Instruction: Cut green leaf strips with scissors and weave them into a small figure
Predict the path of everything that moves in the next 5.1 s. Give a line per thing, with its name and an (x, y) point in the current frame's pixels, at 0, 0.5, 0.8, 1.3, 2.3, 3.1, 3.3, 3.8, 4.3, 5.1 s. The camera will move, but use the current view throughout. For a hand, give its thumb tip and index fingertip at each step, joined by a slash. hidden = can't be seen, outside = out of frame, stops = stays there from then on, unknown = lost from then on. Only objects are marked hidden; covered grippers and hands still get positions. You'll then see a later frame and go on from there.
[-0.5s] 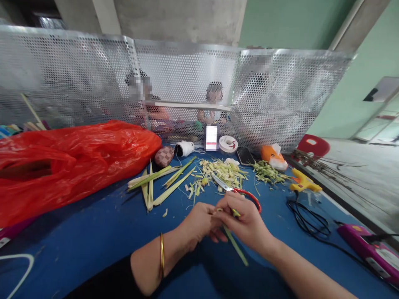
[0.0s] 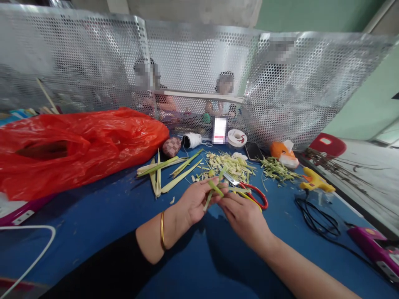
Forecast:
woven green leaf figure: (215, 189) (222, 193) (222, 196) (217, 189) (219, 189) (226, 188) (226, 189) (217, 178) (221, 186) (223, 187)
left hand: (219, 180)/(223, 180) (232, 202)/(236, 202) (231, 195)/(232, 193) (226, 184)/(225, 184) (226, 189)/(226, 186) (229, 191)/(235, 184) (232, 195)/(235, 184) (222, 182)/(220, 175) (226, 193)/(230, 186) (231, 193)/(230, 191)
right hand: (221, 202)/(217, 207) (224, 199)/(222, 189) (227, 201)/(220, 201) (224, 206)/(213, 197) (223, 199)/(216, 198) (229, 188)/(233, 195) (228, 188)/(232, 195) (229, 192)/(226, 179) (232, 190)/(224, 194) (227, 187)/(232, 195)

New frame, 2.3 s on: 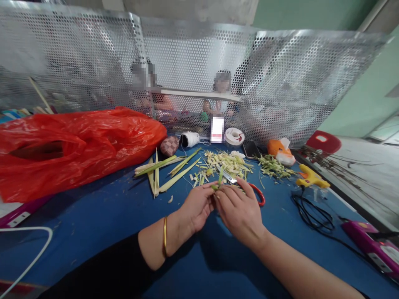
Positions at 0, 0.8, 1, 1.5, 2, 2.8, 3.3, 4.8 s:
woven green leaf figure: (216, 188) (224, 186) (224, 187) (215, 176) (219, 184) (221, 185) stops
left hand: (223, 188)/(223, 184) (227, 189)/(232, 182) (230, 193)/(232, 182) (220, 180)/(218, 174) (224, 191)/(227, 184) (229, 191)/(228, 189) (226, 184)/(224, 190) (224, 188)/(220, 186)
right hand: (220, 197)/(214, 196) (227, 186)/(231, 193) (226, 186)/(230, 193) (227, 190)/(223, 177) (229, 188)/(222, 192) (225, 185)/(229, 193) (228, 188)/(224, 183) (227, 183)/(230, 194)

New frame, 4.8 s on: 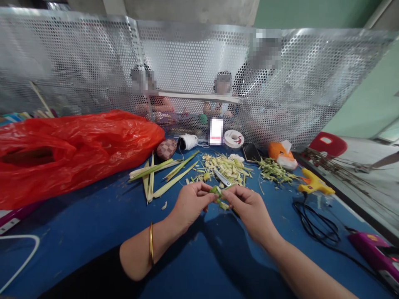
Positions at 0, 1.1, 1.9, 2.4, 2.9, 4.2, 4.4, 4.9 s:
left hand: (219, 196)/(215, 194) (219, 193)/(213, 194) (223, 196)/(221, 198) (226, 203)/(225, 203) (226, 200)/(222, 202) (220, 191)/(219, 200) (222, 193)/(219, 197) (220, 193)/(216, 194)
right hand: (222, 191)/(225, 203) (222, 194)/(218, 193) (221, 191)/(218, 187) (220, 196)/(220, 191) (220, 194)/(219, 192) (220, 191)/(222, 202) (219, 195)/(222, 209) (225, 197)/(228, 210)

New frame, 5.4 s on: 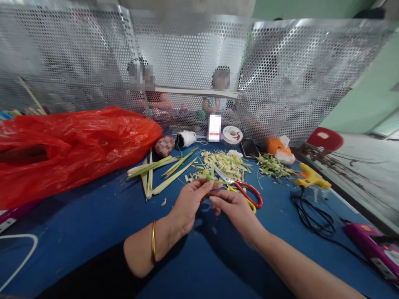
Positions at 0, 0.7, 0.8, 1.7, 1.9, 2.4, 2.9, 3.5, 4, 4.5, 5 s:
woven green leaf figure: (211, 179) (212, 185) (212, 185) (213, 189) (216, 195) (223, 195) (222, 199) (222, 206) (225, 195) (225, 160) (225, 174)
left hand: (217, 183)/(215, 184) (220, 186)/(220, 183) (220, 185)/(219, 182) (221, 190)/(219, 184) (226, 198)/(225, 193) (229, 200)/(223, 205) (230, 207)/(222, 214) (230, 215)/(225, 218) (233, 204)/(229, 211) (237, 163)/(232, 171) (236, 173)/(232, 185)
right hand: (209, 195)/(210, 203) (209, 206)/(213, 221) (209, 207)/(213, 222) (211, 211)/(214, 226) (227, 189)/(227, 191) (221, 188)/(226, 198) (222, 190)/(222, 184) (222, 193)/(219, 198) (225, 183)/(223, 190) (227, 153)/(226, 160) (227, 160)/(227, 166)

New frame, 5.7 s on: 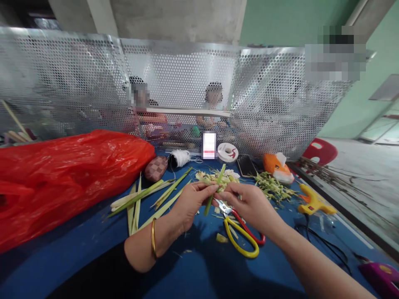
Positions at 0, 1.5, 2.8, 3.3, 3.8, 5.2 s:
woven green leaf figure: (216, 189) (216, 182) (219, 193) (225, 198) (224, 195) (217, 182)
left hand: (221, 186)/(222, 188) (220, 188)/(219, 181) (230, 195)/(223, 201) (233, 202)/(226, 212) (224, 198)/(224, 207) (218, 186)/(220, 191)
right hand: (222, 191)/(229, 203) (211, 194)/(210, 204) (223, 183)/(228, 192) (227, 182)/(232, 192) (232, 174)/(232, 170) (218, 191)/(224, 208)

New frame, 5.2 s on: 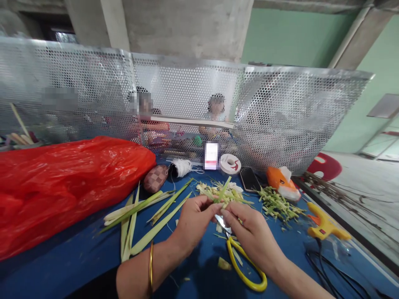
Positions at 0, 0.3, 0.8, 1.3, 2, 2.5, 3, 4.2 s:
woven green leaf figure: (221, 198) (221, 204) (222, 211) (226, 228) (217, 200) (216, 202) (219, 202) (212, 203)
left hand: (223, 203)/(224, 209) (222, 205)/(223, 205) (226, 204)/(230, 214) (231, 225)/(230, 237) (224, 205)/(222, 199) (220, 207)/(217, 197) (222, 200)/(217, 197) (214, 201)/(214, 200)
right hand: (223, 209)/(230, 229) (222, 216)/(231, 237) (226, 199)/(231, 211) (227, 207)/(235, 221) (218, 211)/(221, 222) (217, 217)/(227, 234) (229, 200)/(223, 199) (253, 191)/(247, 190)

